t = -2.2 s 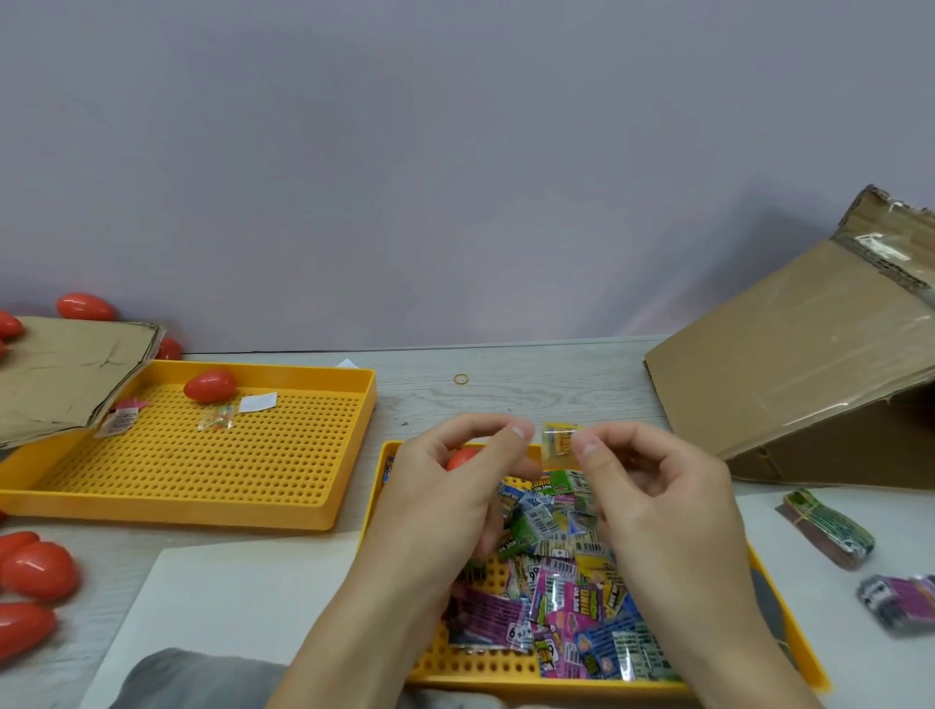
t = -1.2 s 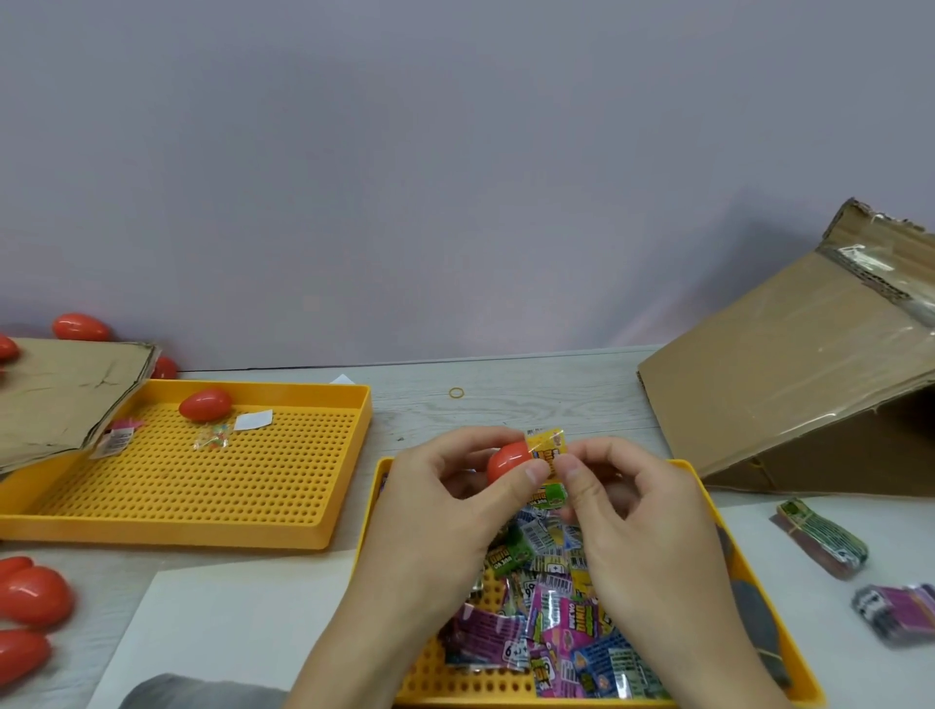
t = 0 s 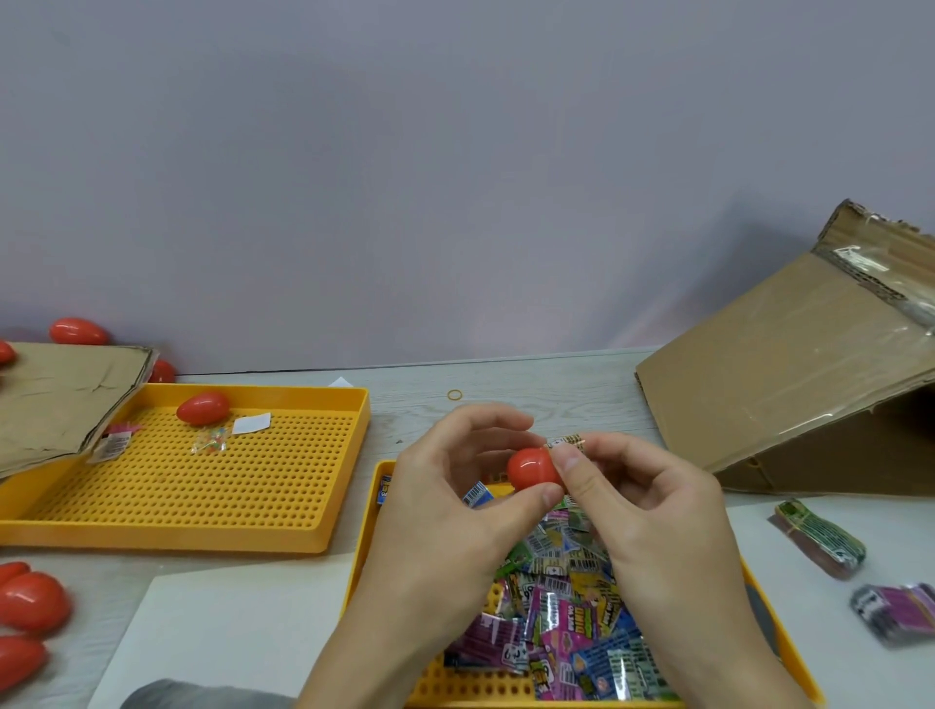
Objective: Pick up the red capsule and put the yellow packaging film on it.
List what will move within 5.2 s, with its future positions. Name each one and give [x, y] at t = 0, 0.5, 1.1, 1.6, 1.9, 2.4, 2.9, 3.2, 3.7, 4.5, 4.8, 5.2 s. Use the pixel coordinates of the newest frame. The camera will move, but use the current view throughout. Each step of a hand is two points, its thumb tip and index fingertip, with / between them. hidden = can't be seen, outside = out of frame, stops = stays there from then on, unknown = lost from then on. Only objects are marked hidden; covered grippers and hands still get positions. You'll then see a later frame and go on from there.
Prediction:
red egg-shaped capsule: [533, 469] [528, 468] [512, 459] [513, 464] [515, 468] [523, 463] [521, 466] [522, 462] [523, 464] [522, 446] [519, 448] [833, 243]
yellow packaging film: [567, 443] [565, 451] [549, 444] [546, 445] [542, 450] [538, 452] [526, 457] [526, 452] [526, 455] [522, 435] [517, 440] [837, 220]
left hand: [569, 495]/[546, 425] [563, 499]/[540, 430] [554, 467]/[550, 428] [561, 461]/[541, 445] [551, 461]/[533, 451] [558, 461]/[561, 447] [515, 450]/[548, 462] [508, 442]/[551, 469] [521, 441]/[564, 477] [508, 437]/[554, 455] [537, 433]/[509, 454] [453, 398]/[487, 426]
right hand: [563, 454]/[556, 444] [571, 458]/[546, 456] [539, 462]/[546, 427] [506, 489]/[536, 430] [501, 496]/[531, 440] [507, 498]/[527, 438] [501, 492]/[522, 412] [508, 491]/[526, 412] [508, 492]/[522, 413] [507, 478]/[525, 406] [495, 475]/[496, 427] [860, 223]/[814, 239]

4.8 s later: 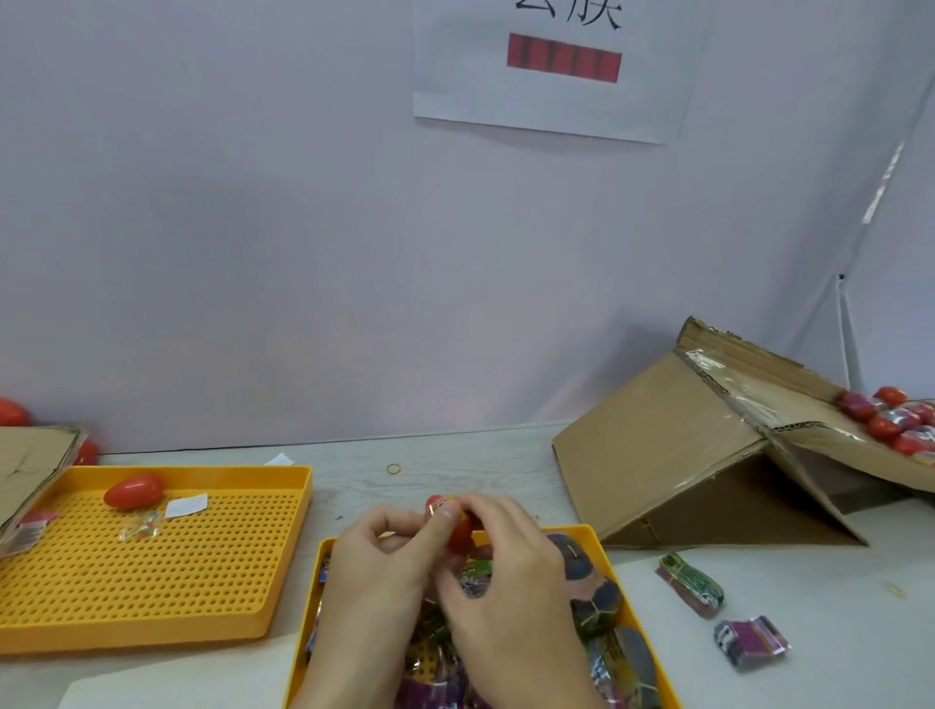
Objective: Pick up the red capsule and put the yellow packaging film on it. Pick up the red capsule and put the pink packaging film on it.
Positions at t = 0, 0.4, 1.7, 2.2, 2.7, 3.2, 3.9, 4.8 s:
red egg-shaped capsule: [451, 522] [670, 360] hidden hidden hidden hidden hidden hidden
yellow packaging film: [450, 515] [671, 345] hidden hidden hidden hidden hidden hidden
red egg-shaped capsule: [134, 493] [134, 493] [260, 447] [396, 534] [364, 523] [426, 557] [398, 546] [396, 544]
pink packaging film: hidden hidden hidden hidden hidden [464, 531] [456, 551] [456, 531]
left hand: [466, 510]/[443, 527] [396, 478]/[425, 502] [266, 440]/[285, 453] [397, 495]/[420, 522] [376, 489]/[398, 509] [480, 531]/[457, 557] [466, 517]/[453, 554] [456, 521]/[462, 527]
right hand: [431, 547]/[433, 504] [685, 348]/[658, 357] [445, 574]/[452, 549] [448, 582]/[423, 562] [407, 637]/[397, 660] [466, 541]/[446, 542] [455, 543]/[446, 536] [462, 551]/[457, 534]

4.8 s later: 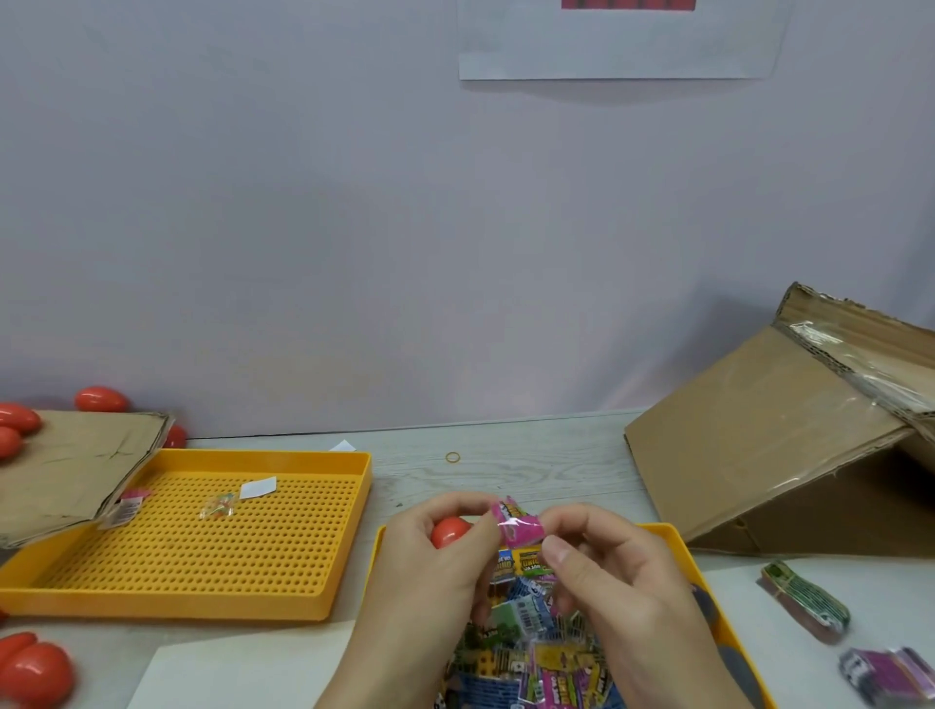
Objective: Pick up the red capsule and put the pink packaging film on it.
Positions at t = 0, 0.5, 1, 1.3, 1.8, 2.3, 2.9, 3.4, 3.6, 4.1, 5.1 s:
red egg-shaped capsule: [451, 534] [487, 556] [479, 556] [425, 527] [504, 565] [473, 503] [516, 523] [515, 515] [511, 515] [529, 531] [519, 519]
pink packaging film: [516, 523] [540, 546] [564, 558] [493, 512] [553, 509] [558, 496] [544, 507] [545, 500] [542, 501] [555, 526] [548, 503]
left hand: [516, 512]/[524, 519] [548, 561]/[560, 529] [555, 550]/[556, 569] [493, 498]/[494, 489] [540, 522]/[552, 508] [496, 496]/[482, 461] [528, 512]/[529, 492] [555, 525]/[533, 485] [539, 516]/[535, 492] [565, 564]/[549, 516] [560, 532]/[549, 496]
right hand: [523, 545]/[518, 527] [553, 528]/[542, 569] [536, 527]/[543, 555] [554, 511]/[530, 515] [561, 502]/[544, 514] [570, 510]/[544, 508] [550, 522]/[532, 525] [550, 531]/[546, 506] [542, 536]/[539, 511] [560, 521]/[542, 511] [496, 556]/[529, 505]

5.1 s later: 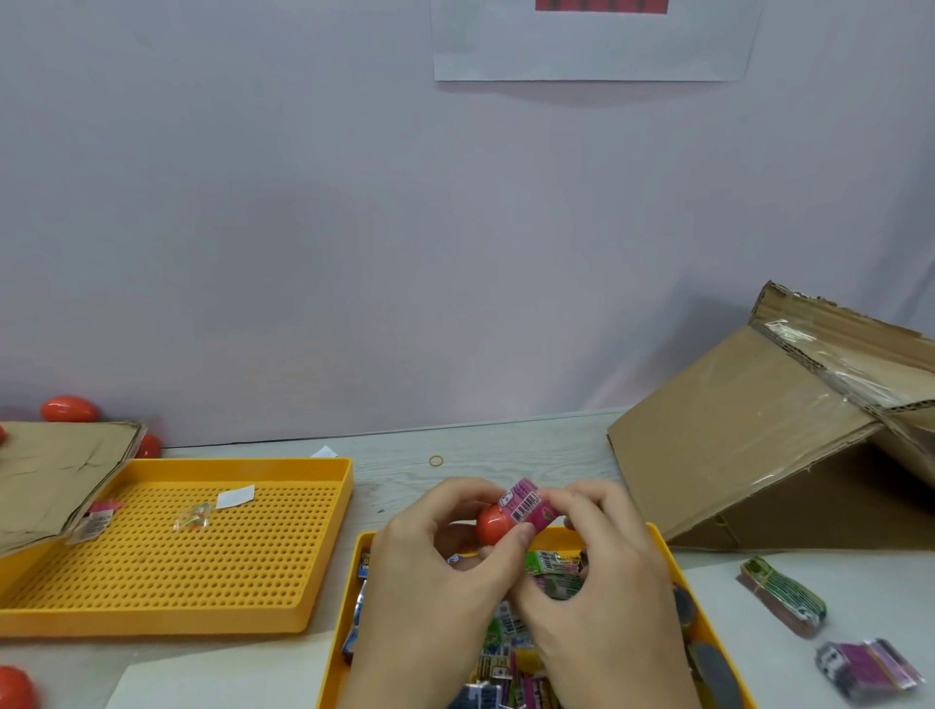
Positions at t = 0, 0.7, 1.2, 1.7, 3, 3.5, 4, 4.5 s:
pink packaging film: [527, 506] [518, 513] [517, 521] [513, 517] [501, 524] [495, 536] [494, 510] [502, 521]
left hand: [539, 535]/[527, 499] [523, 530]/[514, 507] [532, 534]/[514, 516] [527, 526]/[517, 504] [488, 498]/[540, 532] [486, 516]/[532, 554] [502, 508]/[496, 509] [504, 514]/[527, 537]
right hand: [476, 561]/[509, 509] [478, 571]/[493, 520] [478, 573]/[491, 518] [482, 568]/[487, 511] [471, 569]/[490, 485] [465, 583]/[479, 517] [481, 551]/[487, 499] [476, 564]/[475, 470]

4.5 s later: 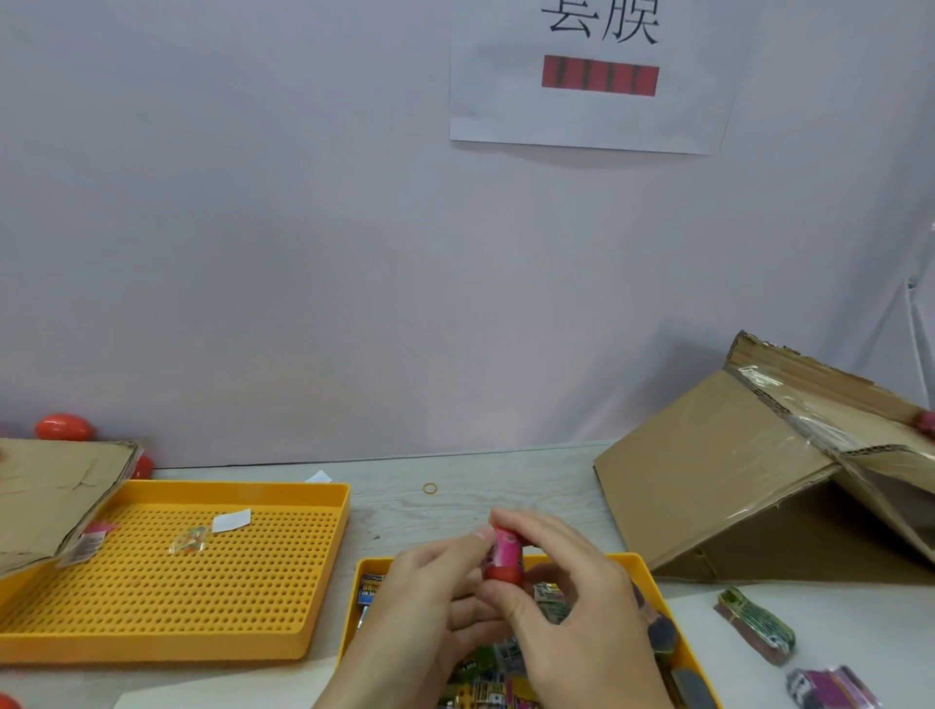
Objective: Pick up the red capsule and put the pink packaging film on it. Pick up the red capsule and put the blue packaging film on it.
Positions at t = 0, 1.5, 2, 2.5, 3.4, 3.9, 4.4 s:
red egg-shaped capsule: [64, 428] [64, 428] hidden hidden [391, 568] [445, 565] [459, 556]
left hand: [506, 543]/[526, 566] [303, 491]/[309, 506] unknown
right hand: [479, 591]/[481, 500] [463, 588]/[440, 586] unknown

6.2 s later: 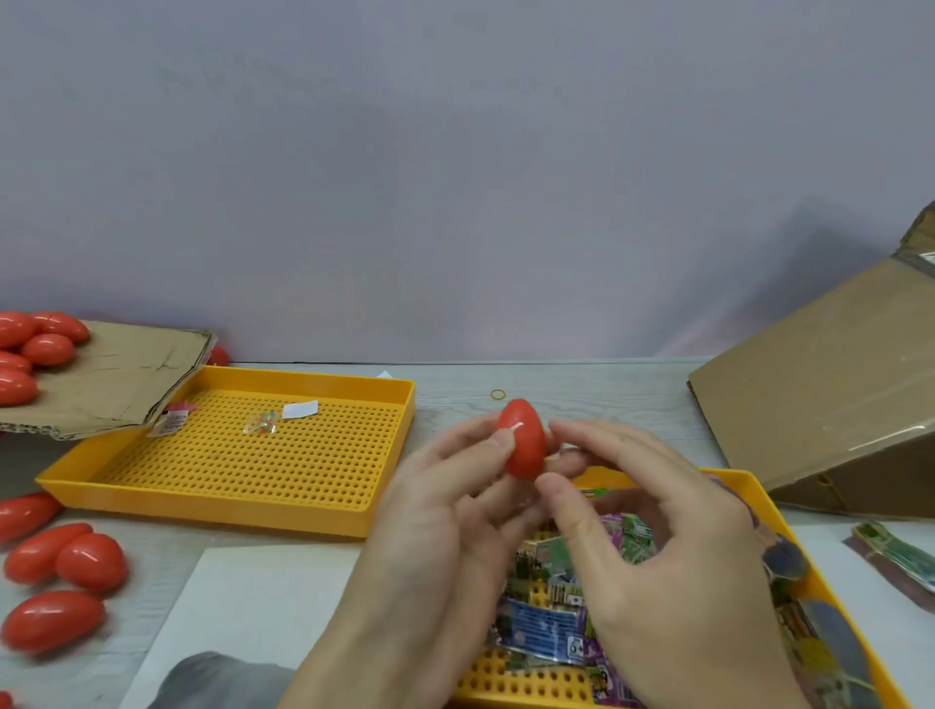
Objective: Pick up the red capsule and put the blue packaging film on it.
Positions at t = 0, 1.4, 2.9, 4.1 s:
red egg-shaped capsule: [522, 437] [424, 420] [486, 502] [483, 485]
blue packaging film: hidden hidden [608, 437] [552, 467]
dark pink packaging film: hidden [483, 549] [519, 483] hidden
left hand: [519, 438]/[547, 418] [432, 404]/[424, 388] [603, 507]/[564, 494] [590, 470]/[537, 519]
right hand: [542, 475]/[527, 416] [504, 571]/[509, 591] [619, 441]/[627, 419] [590, 473]/[537, 453]

